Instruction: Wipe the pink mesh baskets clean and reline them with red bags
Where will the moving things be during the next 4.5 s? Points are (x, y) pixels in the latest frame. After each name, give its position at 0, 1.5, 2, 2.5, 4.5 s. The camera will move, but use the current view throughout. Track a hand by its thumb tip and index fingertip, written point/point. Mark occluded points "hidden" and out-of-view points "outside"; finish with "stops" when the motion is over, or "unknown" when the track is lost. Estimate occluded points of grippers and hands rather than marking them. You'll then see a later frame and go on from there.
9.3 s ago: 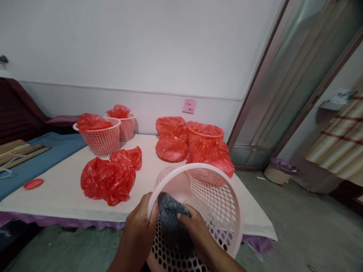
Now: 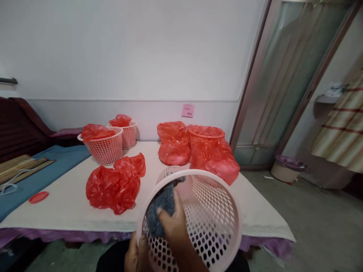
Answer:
pink mesh basket: (188, 218) (188, 219) (194, 220) (199, 222) hidden
gray speckled cleaning cloth: (162, 209) (196, 201) (188, 205) (182, 209) (173, 245)
right hand: (161, 208)/(169, 186) (199, 195)/(198, 191) unknown

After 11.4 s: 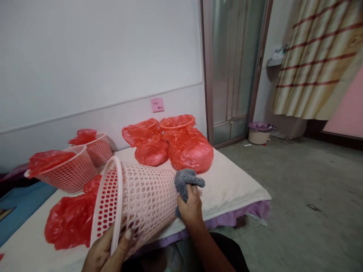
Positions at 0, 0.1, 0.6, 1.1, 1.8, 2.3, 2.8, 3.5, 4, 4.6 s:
pink mesh basket: (136, 206) (136, 205) (136, 203) (134, 204) (134, 197) (136, 196) (137, 196) (140, 196) (140, 199) (137, 197)
gray speckled cleaning cloth: (186, 186) (174, 191) (183, 190) (174, 196) (163, 216) (185, 204) (187, 186) (185, 185) (168, 195) (159, 218)
left hand: (133, 228)/(131, 216) (138, 219)/(136, 210) (131, 192)/(134, 192) (132, 177)/(143, 178) (151, 169)/(160, 170) (153, 255)/(162, 226) (135, 227)/(140, 217) (131, 196)/(133, 193) (141, 175)/(151, 174) (146, 171)/(156, 172)
right hand: (181, 194)/(182, 180) (167, 214)/(168, 191) (180, 193)/(180, 181) (168, 209)/(167, 193) (146, 239)/(162, 215) (174, 207)/(178, 193) (182, 190)/(183, 178) (180, 197)/(180, 180) (162, 221)/(157, 201) (144, 241)/(154, 215)

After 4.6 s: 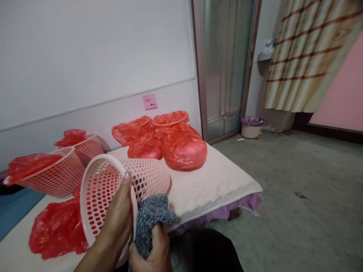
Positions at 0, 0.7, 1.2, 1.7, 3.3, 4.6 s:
pink mesh basket: (125, 200) (128, 197) (130, 195) (132, 201) hidden (127, 194)
gray speckled cleaning cloth: (152, 219) (168, 195) (159, 198) (177, 191) (176, 188) hidden
right hand: (136, 244)/(147, 216) (162, 213)/(164, 191) (153, 230)/(151, 201) (173, 193)/(174, 181) (172, 195)/(172, 185) unknown

